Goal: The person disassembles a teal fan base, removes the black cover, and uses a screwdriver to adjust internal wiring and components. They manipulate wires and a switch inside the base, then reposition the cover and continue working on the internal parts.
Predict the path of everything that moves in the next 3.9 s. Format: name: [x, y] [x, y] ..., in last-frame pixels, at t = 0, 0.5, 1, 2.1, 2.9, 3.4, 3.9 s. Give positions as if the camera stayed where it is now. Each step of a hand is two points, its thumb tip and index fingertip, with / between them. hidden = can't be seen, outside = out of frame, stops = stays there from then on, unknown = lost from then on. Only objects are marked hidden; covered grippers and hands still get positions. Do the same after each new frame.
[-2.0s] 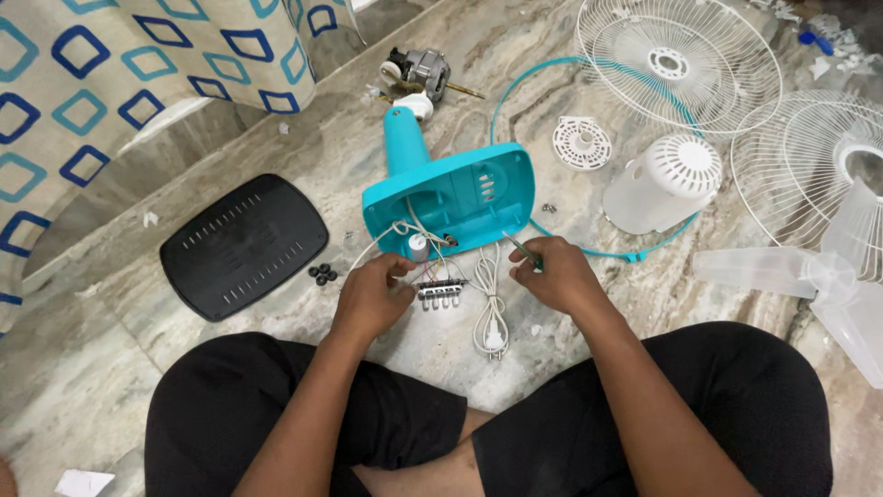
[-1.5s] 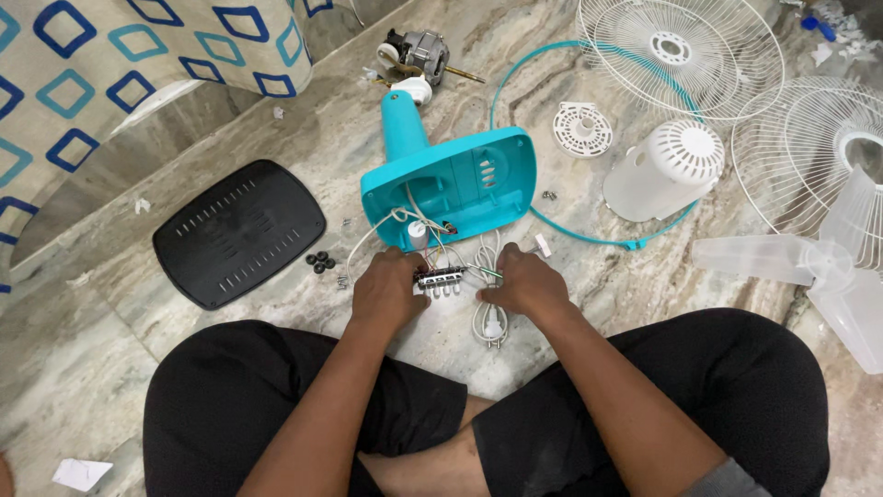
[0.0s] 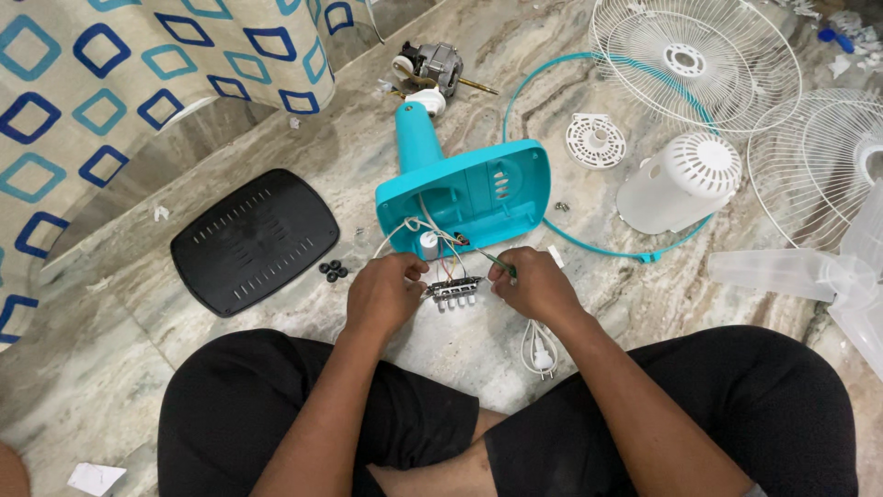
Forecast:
black push-button switch assembly: [454, 289] [457, 289] [459, 286] [462, 290] [469, 289] [481, 269] [477, 257]
green-handled screwdriver: [502, 265] [501, 264] [498, 262] [484, 273] [489, 273] [512, 257] [507, 247]
left hand: [420, 288]/[422, 270] [431, 293]/[432, 286] [432, 270]/[429, 269] [335, 276]/[335, 272] [444, 304]/[441, 279] [461, 289]/[458, 265] [458, 255]/[450, 251]
right hand: [498, 287]/[498, 281] [496, 286]/[495, 279] [485, 303]/[486, 263] [483, 303]/[479, 269] [492, 311]/[489, 285] [495, 269]/[495, 256] [475, 289]/[491, 247]

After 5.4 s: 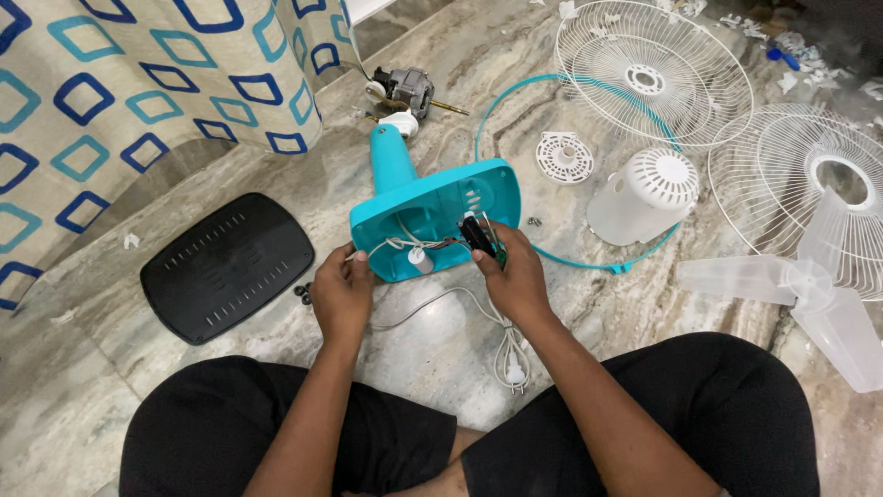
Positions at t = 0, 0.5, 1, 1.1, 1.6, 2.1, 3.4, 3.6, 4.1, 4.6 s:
teal fan base: [436, 218] [441, 217] [432, 144] [435, 132] [434, 125] [441, 202] [434, 231] stops
black push-button switch assembly: [476, 236] [479, 233] [484, 151] [486, 134] [487, 123] [482, 207] [479, 242] [477, 234] [485, 234] [484, 235]
green-handled screwdriver: [497, 246] [499, 247] [527, 179] [530, 162] [529, 153] [517, 224] [519, 249] [532, 241] [556, 231] [529, 238]
left hand: [364, 252]/[355, 246] [370, 245]/[366, 242] [342, 156]/[339, 172] [340, 138]/[339, 160] [338, 132]/[339, 151] [368, 235]/[362, 227] [480, 241]/[475, 223] [468, 244]/[469, 229] [475, 243]/[479, 225] [479, 236]/[475, 224]
right hand: [476, 255]/[482, 222] [479, 251]/[488, 221] [484, 180]/[490, 160] [484, 164]/[493, 144] [485, 150]/[485, 140] [486, 232]/[489, 204] [476, 267]/[486, 240] [502, 255]/[510, 239] [532, 236]/[535, 229] [501, 243]/[505, 236]

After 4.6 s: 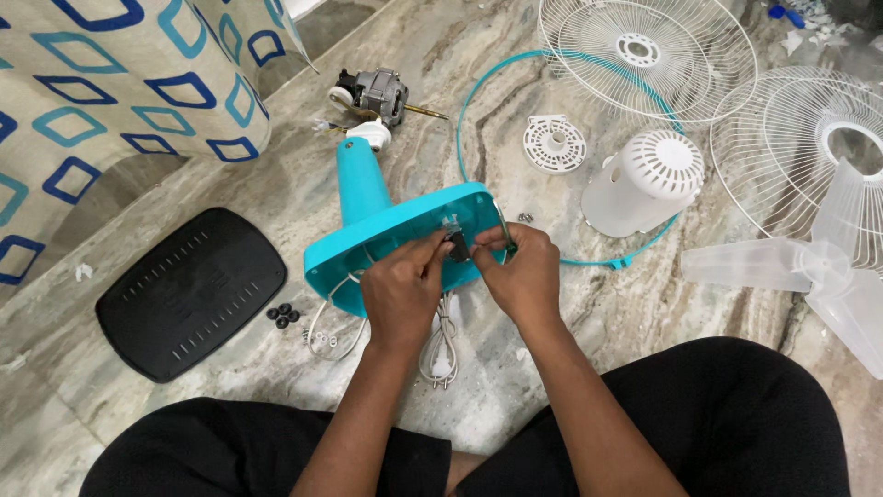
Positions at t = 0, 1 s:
right hand: [478, 248]/[482, 239] [482, 250]/[506, 222]

